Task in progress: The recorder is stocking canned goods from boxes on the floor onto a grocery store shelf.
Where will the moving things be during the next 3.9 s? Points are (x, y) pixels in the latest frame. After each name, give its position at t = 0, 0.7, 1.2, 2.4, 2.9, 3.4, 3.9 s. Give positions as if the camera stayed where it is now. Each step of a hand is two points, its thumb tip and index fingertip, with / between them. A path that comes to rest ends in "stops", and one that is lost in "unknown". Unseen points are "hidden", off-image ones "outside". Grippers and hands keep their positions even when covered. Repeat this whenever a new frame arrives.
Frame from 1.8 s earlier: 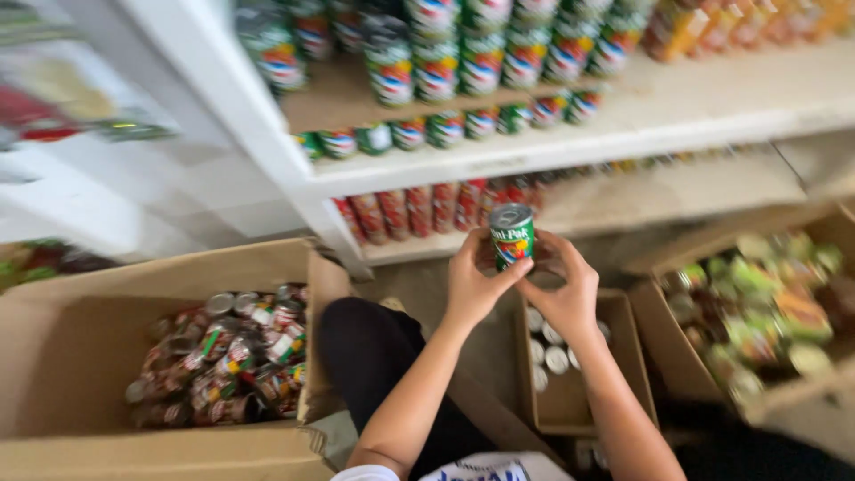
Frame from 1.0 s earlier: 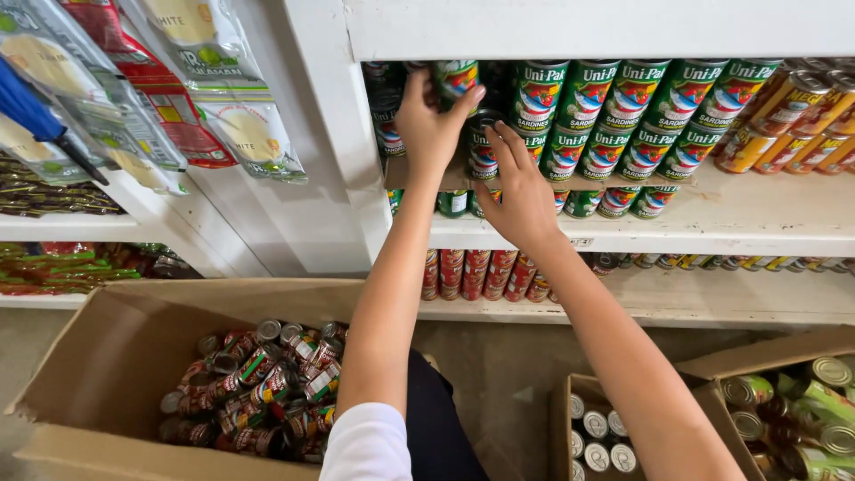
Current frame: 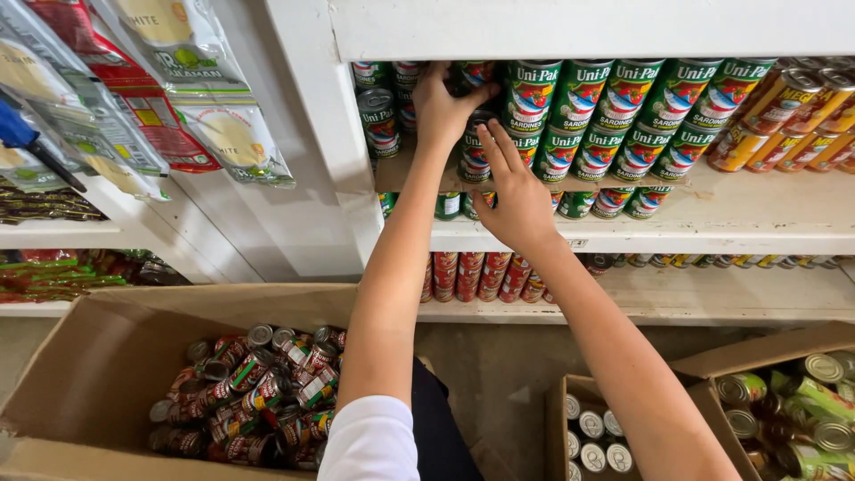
green Uni-Pak sardine can: hidden hidden hidden hidden hidden (630, 468) (687, 440)
left hand: (494, 85)/(457, 54) (486, 89)/(453, 68) (481, 89)/(449, 68) (635, 456)/(640, 435) (618, 477)/(623, 459) (620, 472)/(622, 455) (685, 461)/(678, 414)
right hand: (475, 196)/(484, 124) (481, 199)/(482, 123) (483, 200)/(487, 129) (650, 450)/(650, 433) outside/(630, 448) outside/(646, 461) (701, 445)/(710, 440)

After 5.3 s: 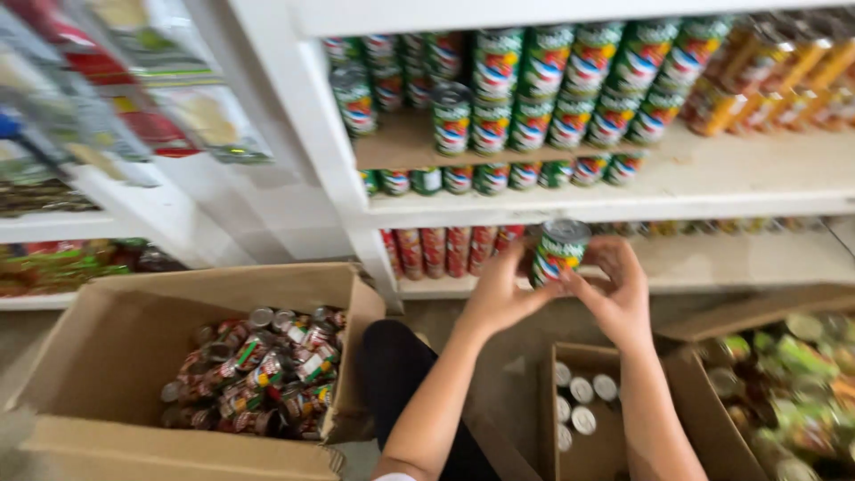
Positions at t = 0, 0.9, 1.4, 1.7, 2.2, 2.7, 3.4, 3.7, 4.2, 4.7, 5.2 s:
green Uni-Pak sardine can: (558, 253) (416, 57) (420, 61) (423, 63) (434, 53) stops
green Uni-Pak sardine can: hidden hidden hidden hidden hidden hidden hidden (587, 433) (589, 430) (618, 401) (576, 309)
left hand: (568, 289)/(548, 240) (434, 82)/(403, 56) (437, 87)/(407, 62) (438, 94)/(408, 64) (429, 104)/(414, 81) (441, 132)/(402, 109) (596, 410)/(594, 389) (583, 442)/(594, 419) (585, 447)/(598, 424) (623, 427)/(623, 382) (589, 334)/(564, 302)
right hand: (566, 276)/(588, 248) (430, 156)/(429, 103) (430, 161)/(430, 105) (430, 163)/(431, 105) (432, 167)/(433, 108) (450, 179)/(455, 119) (597, 419)/(606, 385) (582, 444)/(590, 417) (586, 445)/(592, 417) (636, 406)/(643, 391) (584, 331)/(600, 305)

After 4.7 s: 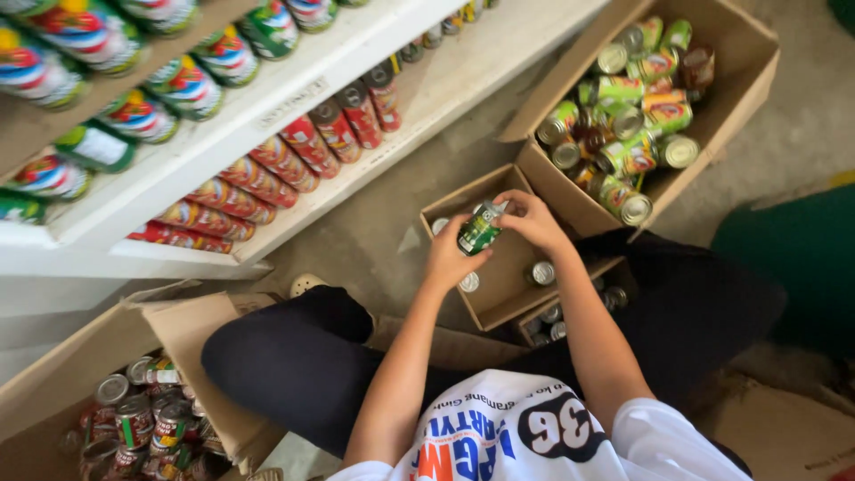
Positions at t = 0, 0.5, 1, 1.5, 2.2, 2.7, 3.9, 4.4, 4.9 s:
green Uni-Pak sardine can: (481, 228) (370, 189) (113, 186) outside outside outside outside stops
left hand: (489, 252)/(471, 214) (394, 209)/(357, 188) (163, 212)/(76, 187) outside outside outside outside outside outside
right hand: (495, 223)/(497, 204) (390, 207)/(391, 169) (164, 207)/(151, 161) outside (5, 108)/outside (13, 106)/outside outside (10, 134)/outside (171, 127)/(115, 85)

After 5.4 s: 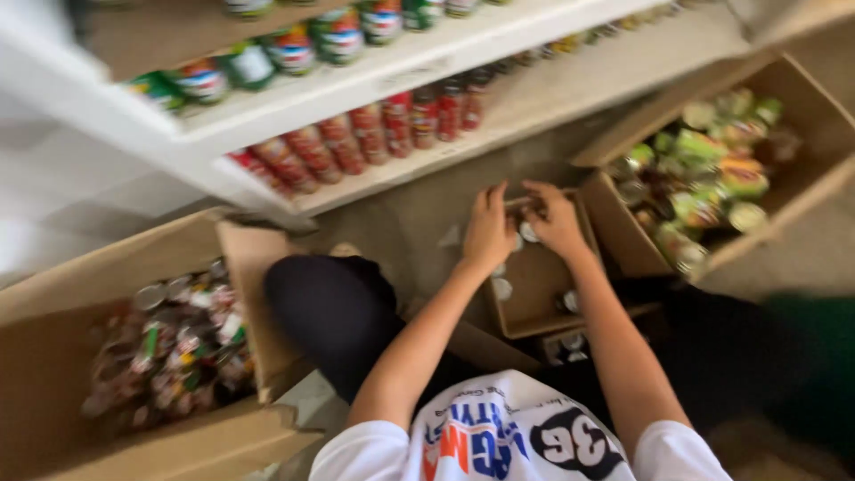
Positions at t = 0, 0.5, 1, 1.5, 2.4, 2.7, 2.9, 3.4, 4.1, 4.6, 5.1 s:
green Uni-Pak sardine can: hidden hidden (537, 284) (594, 263) (520, 208) (388, 142) (264, 95) outside outside outside outside
left hand: (509, 213)/(500, 176) (521, 276)/(533, 256) (525, 276)/(539, 254) (599, 283)/(593, 245) (521, 230)/(503, 196) (407, 183)/(352, 133) (291, 139)/(229, 97) (147, 35)/(39, 5) outside outside outside
right hand: (527, 210)/(527, 180) (527, 297)/(532, 268) (533, 292)/(544, 277) (614, 263)/(613, 245) (519, 250)/(535, 203) (409, 189)/(417, 117) (307, 153)/(301, 79) (185, 87)/(140, 14) (159, 62)/outside (176, 79)/outside (185, 91)/(151, 10)

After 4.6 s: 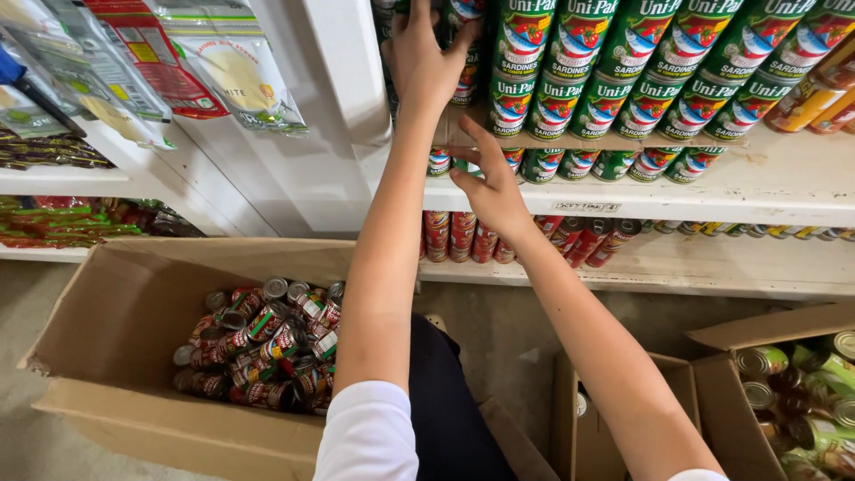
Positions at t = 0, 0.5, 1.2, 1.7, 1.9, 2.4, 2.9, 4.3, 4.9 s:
green Uni-Pak sardine can: hidden hidden hidden hidden hidden hidden hidden (684, 375) (698, 354)
left hand: (475, 25)/outside (471, 47)/outside (472, 53)/(430, 2) (494, 127)/(453, 100) (568, 235)/(543, 213) (649, 419)/(654, 389) (632, 437)/(642, 408) (656, 364)/(681, 373) (661, 344)/(675, 339)
right hand: (453, 175)/(465, 117) (457, 185)/(467, 132) (470, 197)/(479, 148) (519, 224)/(524, 183) (574, 266)/(578, 223) (656, 419)/(660, 401) (605, 442)/(615, 410) (692, 410)/(714, 370) (692, 386)/(735, 343)

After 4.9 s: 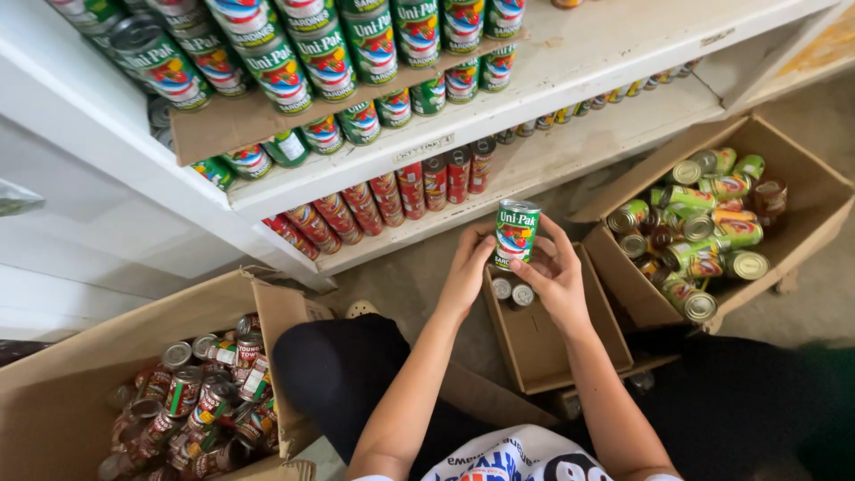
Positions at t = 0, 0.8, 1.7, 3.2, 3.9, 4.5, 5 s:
green Uni-Pak sardine can: (514, 235) (284, 152) (85, 30) (85, 25) (91, 19) (88, 15) (88, 12)
left hand: (488, 239)/(500, 230) (320, 182)/(276, 164) (125, 39)/(51, 38) (119, 42)/(57, 32) (135, 38)/(68, 32) (127, 35)/(64, 25) (131, 31)/(60, 23)
right hand: (513, 263)/(534, 214) (321, 185)/(319, 136) (236, 163)/(206, 107) (257, 196)/(237, 155) (282, 200)/(264, 164) (292, 202)/(278, 172) (306, 202)/(293, 174)

